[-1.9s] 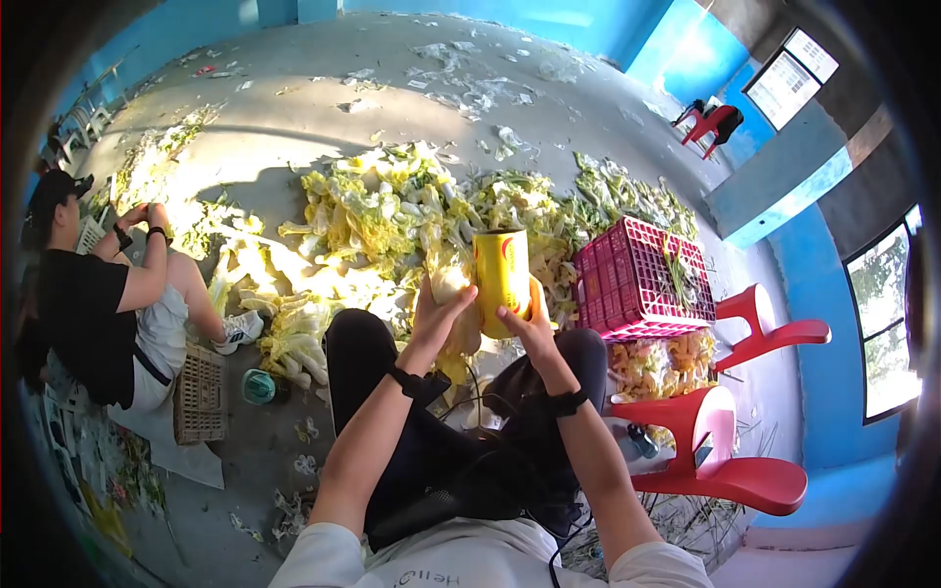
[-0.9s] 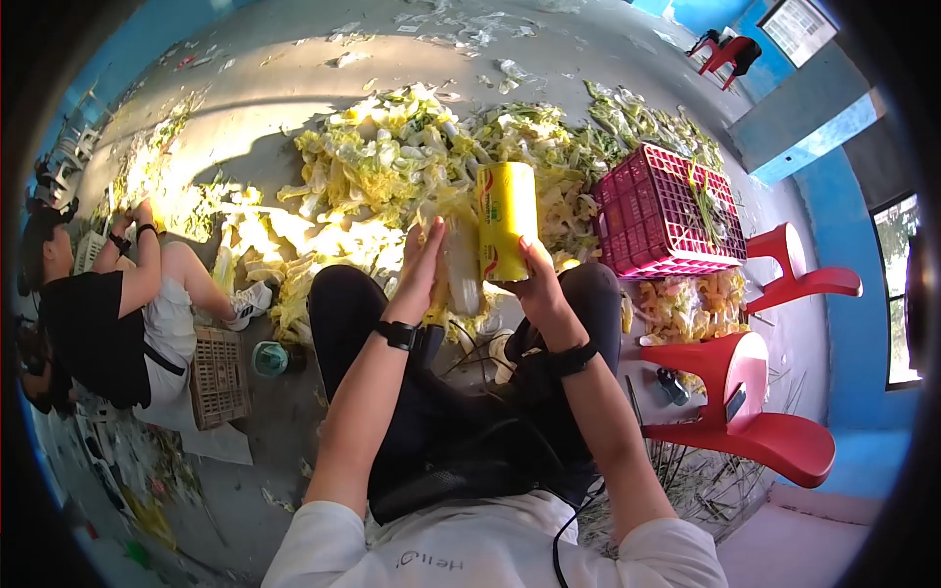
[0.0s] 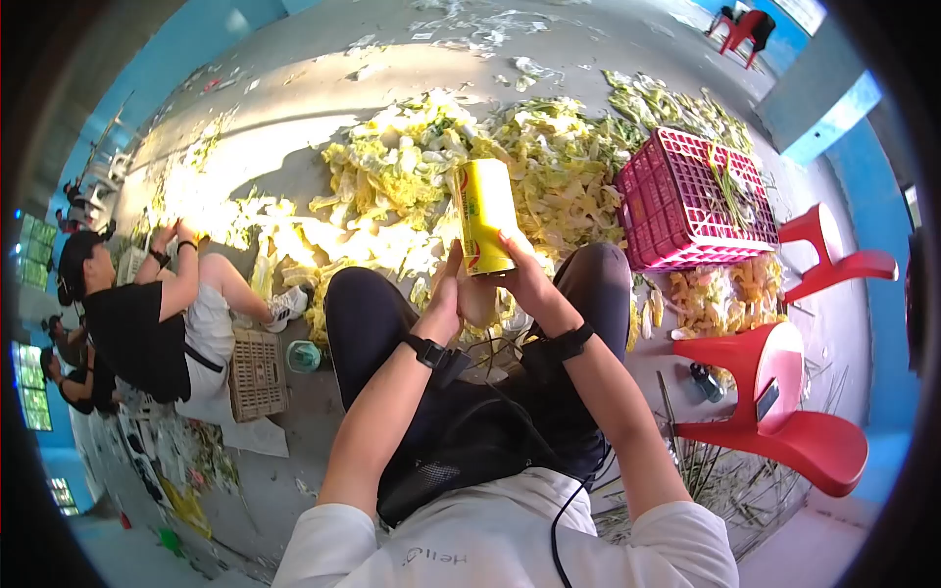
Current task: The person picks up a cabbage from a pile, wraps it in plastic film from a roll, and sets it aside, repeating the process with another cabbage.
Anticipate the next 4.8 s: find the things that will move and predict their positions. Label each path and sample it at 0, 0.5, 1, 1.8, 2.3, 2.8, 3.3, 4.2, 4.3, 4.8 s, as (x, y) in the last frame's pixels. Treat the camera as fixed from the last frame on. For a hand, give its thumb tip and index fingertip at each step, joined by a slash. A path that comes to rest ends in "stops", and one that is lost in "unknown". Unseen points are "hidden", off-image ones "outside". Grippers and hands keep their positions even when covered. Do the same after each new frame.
yellow roll of plastic film: (487, 218) (500, 215) (489, 220) (487, 219) (465, 221) (469, 228) (485, 224) (504, 237) (504, 238) (500, 250)
pale napa cabbage head: (473, 279) (473, 256) (454, 262) (445, 260) (433, 254) (432, 252) (435, 249) (452, 261) stops
left hand: (457, 242)/(483, 249) (470, 238)/(477, 249) (460, 246)/(473, 252) (437, 239)/(447, 239) (439, 243)/(442, 243) (442, 247)/(437, 243) (439, 242)/(441, 241) (445, 249)/(452, 235) (446, 249)/(452, 234) (451, 245)/(434, 229)
right hand: (505, 234)/(486, 231) (523, 232)/(497, 226) (516, 232)/(486, 229) (504, 235)/(508, 223) (472, 272)/(468, 245) (477, 278)/(484, 272) (474, 279)/(478, 272) (501, 230)/(525, 198) (499, 230)/(522, 199) (482, 243)/(520, 205)

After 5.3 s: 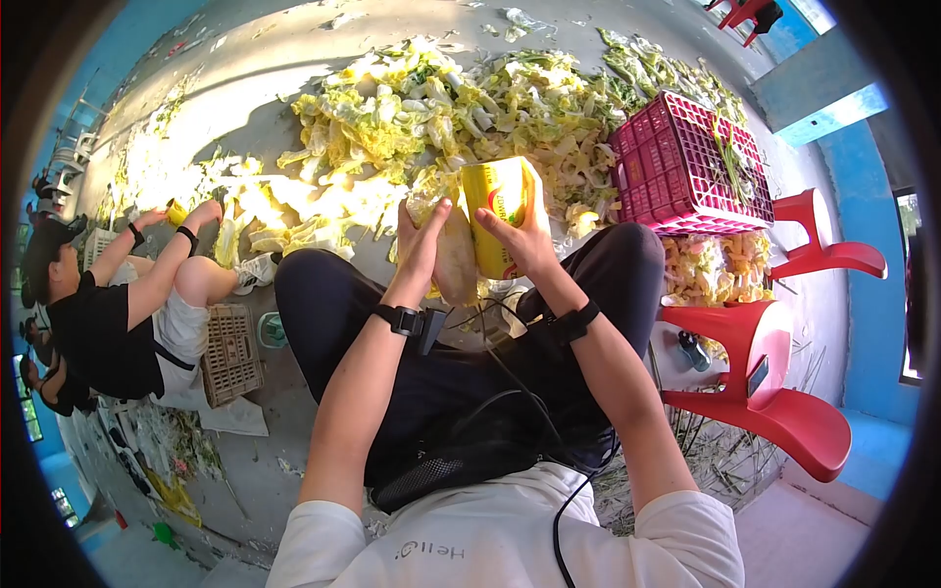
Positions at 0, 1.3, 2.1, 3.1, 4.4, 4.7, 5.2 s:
yellow roll of plastic film: (498, 218) (496, 214) (498, 219) (496, 217) (488, 190) (480, 199) (483, 226)
pale napa cabbage head: (448, 235) (446, 248) (446, 244) (446, 235) (442, 246) (452, 255) (439, 250)
left hand: (448, 201)/(427, 193) (423, 201)/(442, 205) (432, 196)/(429, 211) (465, 220)/(434, 214) (413, 197)/(446, 192) (439, 195)/(431, 188) (435, 201)/(421, 200)
right hand: (478, 213)/(527, 162) (505, 199)/(492, 194) (500, 202)/(490, 203) (487, 209)/(500, 198) (517, 206)/(484, 192) (498, 217)/(487, 191) (486, 216)/(496, 182)

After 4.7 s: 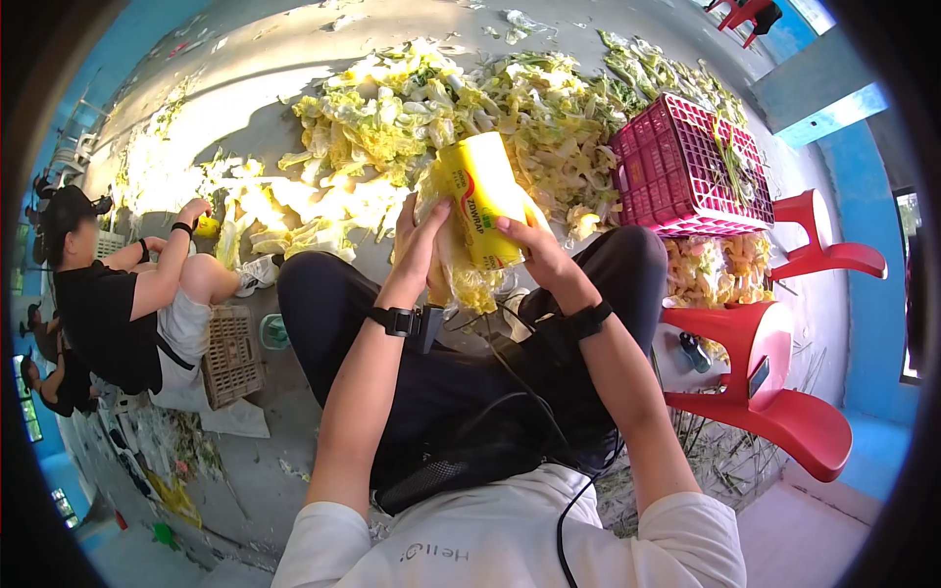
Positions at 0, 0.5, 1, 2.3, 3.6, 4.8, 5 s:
yellow roll of plastic film: (484, 201) (487, 228) (493, 235) (555, 207) (500, 229) (348, 115) (352, 108)
pale napa cabbage head: (456, 257) (447, 251) (446, 242) (357, 222) (390, 176) stops
left hand: (444, 197)/(435, 190) (439, 203)/(424, 202) (461, 211)/(435, 211) (300, 207)/(317, 196) (422, 181)/(428, 178) (340, 100)/(351, 114) (352, 95)/(354, 111)
right hand: (502, 219)/(490, 193) (490, 218)/(499, 184) (508, 209)/(507, 185) (605, 180)/(600, 181) (523, 185)/(521, 183) (401, 51)/(409, 44) (397, 92)/(407, 85)

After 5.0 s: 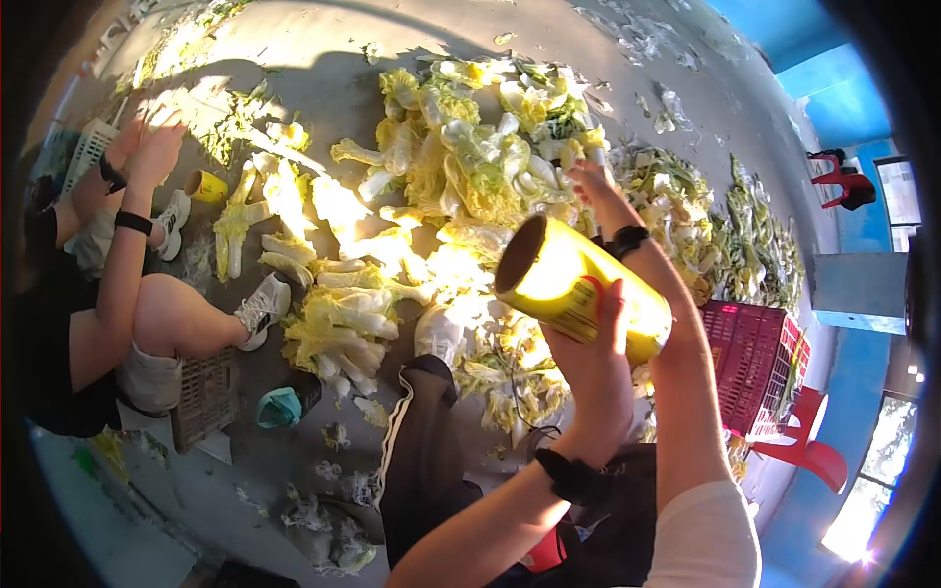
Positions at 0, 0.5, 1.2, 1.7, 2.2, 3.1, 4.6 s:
yellow roll of plastic film: (584, 290) (514, 267) (528, 268) (558, 276) (518, 262) (536, 264) (539, 276)
leafy yellow-green cabbage: (488, 165) (483, 150) (493, 156) (516, 169) (488, 155) (538, 191) (565, 221)
left hand: (612, 286)/(569, 276) (539, 254)/(501, 267) (557, 257)/(513, 269) (582, 264)/(548, 270) (534, 245)/(506, 258) (546, 247)/(521, 260) (547, 262)/(532, 260)
right hand: (562, 171)/(572, 161) (473, 196)/(513, 179) (512, 186)/(516, 183) (546, 210)/(553, 204) (469, 206)/(491, 184) (549, 207)/(548, 215) (541, 262)/(549, 256)

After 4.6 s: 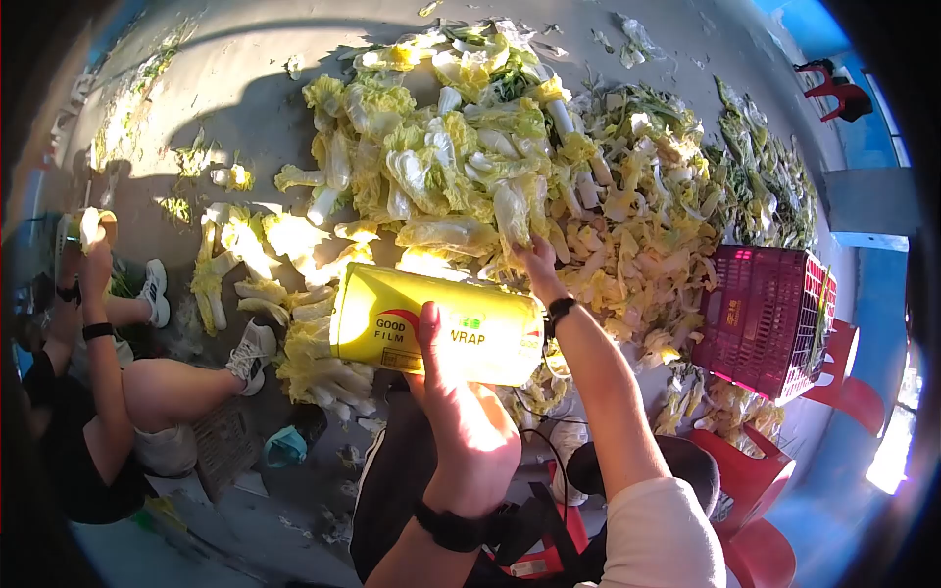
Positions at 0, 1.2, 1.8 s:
yellow roll of plastic film: (437, 325) (425, 345) (401, 355)
leafy yellow-green cabbage: (518, 203) (418, 160) (404, 172)
left hand: (429, 317)/(437, 296) (420, 344)/(420, 332) (388, 358)/(402, 342)
right hand: (513, 246)/(522, 236) (408, 206)/(428, 169) (400, 218)/(419, 168)

